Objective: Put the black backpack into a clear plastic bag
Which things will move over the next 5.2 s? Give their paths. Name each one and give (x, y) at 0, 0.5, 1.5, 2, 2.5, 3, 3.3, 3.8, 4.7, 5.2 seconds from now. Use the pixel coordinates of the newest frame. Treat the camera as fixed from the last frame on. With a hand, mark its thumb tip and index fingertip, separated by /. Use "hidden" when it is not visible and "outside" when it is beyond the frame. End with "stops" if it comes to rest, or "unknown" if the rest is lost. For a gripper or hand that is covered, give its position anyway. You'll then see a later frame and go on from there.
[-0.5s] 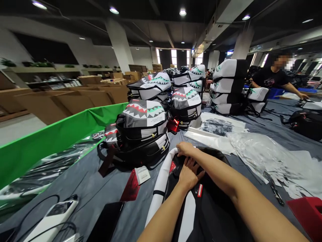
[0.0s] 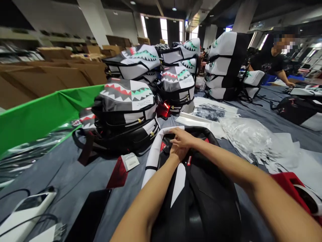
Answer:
black backpack with white trim: (189, 185) (192, 193) (188, 188) (207, 216) (205, 195) (199, 174) (200, 175) (197, 175) (211, 213) outside
clear plastic bag: hidden hidden hidden hidden hidden (196, 125) (195, 125) (204, 119) (214, 158) (218, 167)
left hand: (187, 146)/(190, 138) (202, 184)/(199, 180) (192, 185)/(198, 171) (212, 236)/(209, 196) (203, 170)/(205, 156) (201, 170)/(203, 154) (201, 170)/(203, 154) (202, 169)/(204, 153) (190, 163)/(191, 158) (192, 160)/(196, 159)
right hand: (172, 146)/(168, 137) (183, 164)/(181, 158) (188, 231)/(191, 226) (203, 161)/(200, 149) (210, 146)/(205, 141) (202, 129)/(204, 129) (204, 125)/(206, 127) (215, 108)/(214, 110) (225, 141)/(219, 142) (243, 184)/(234, 177)

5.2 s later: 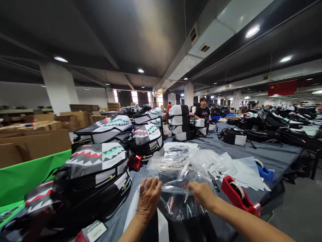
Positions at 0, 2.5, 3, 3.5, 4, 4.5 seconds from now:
clear plastic bag: (176, 185) hidden hidden (160, 220) (157, 216) (157, 216)

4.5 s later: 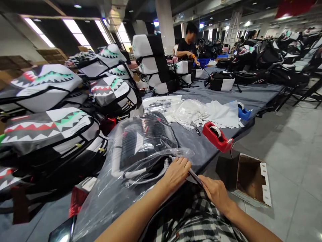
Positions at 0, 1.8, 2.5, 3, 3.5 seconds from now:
clear plastic bag: (138, 165) (151, 156) (153, 158) (152, 168) (153, 167)
left hand: (188, 169)/(189, 168) (183, 141)/(185, 136) (125, 183)/(123, 178) unknown
right hand: (203, 182)/(195, 177) (199, 157)/(197, 154) (198, 168)/(202, 168) (208, 166)/(210, 167) (202, 162)/(207, 169)

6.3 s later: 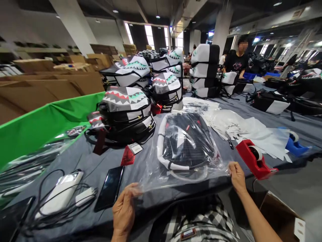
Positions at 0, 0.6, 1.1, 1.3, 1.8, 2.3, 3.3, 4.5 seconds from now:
left hand: (129, 192)/(135, 196) (182, 178)/(181, 172) (186, 176)/(185, 177) (184, 167)/(182, 171) (184, 163)/(182, 168) (186, 164)/(181, 168) (185, 162)/(181, 167) (180, 165)/(177, 168)
right hand: (232, 164)/(230, 168) (230, 161)/(228, 165) (231, 162)/(227, 165) (229, 161)/(226, 166) (228, 162)/(229, 168) (275, 167)/(274, 170) (234, 174)/(236, 177) (198, 172)/(204, 162)

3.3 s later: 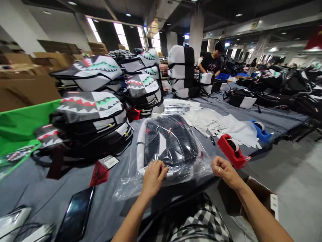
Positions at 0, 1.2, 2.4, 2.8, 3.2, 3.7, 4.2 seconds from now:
clear plastic bag: (165, 155) (165, 153) (172, 152) (172, 151) (171, 151) (165, 151) (168, 151)
left hand: (167, 166)/(163, 173) (161, 170)/(158, 174) (146, 171)/(144, 176) (147, 171)/(143, 176) (147, 170)/(149, 168) stops
right hand: (213, 169)/(215, 172) (181, 174)/(187, 162) unknown

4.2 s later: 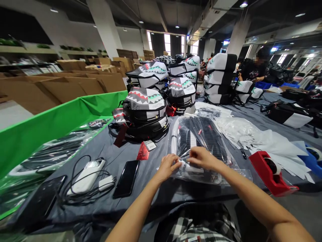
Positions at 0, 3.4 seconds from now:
shark-teeth print backpack: (144, 106) (198, 155)
left hand: (181, 163)/(181, 162) (177, 189)/(184, 185)
right hand: (187, 160)/(191, 158) (193, 210)/(195, 204)

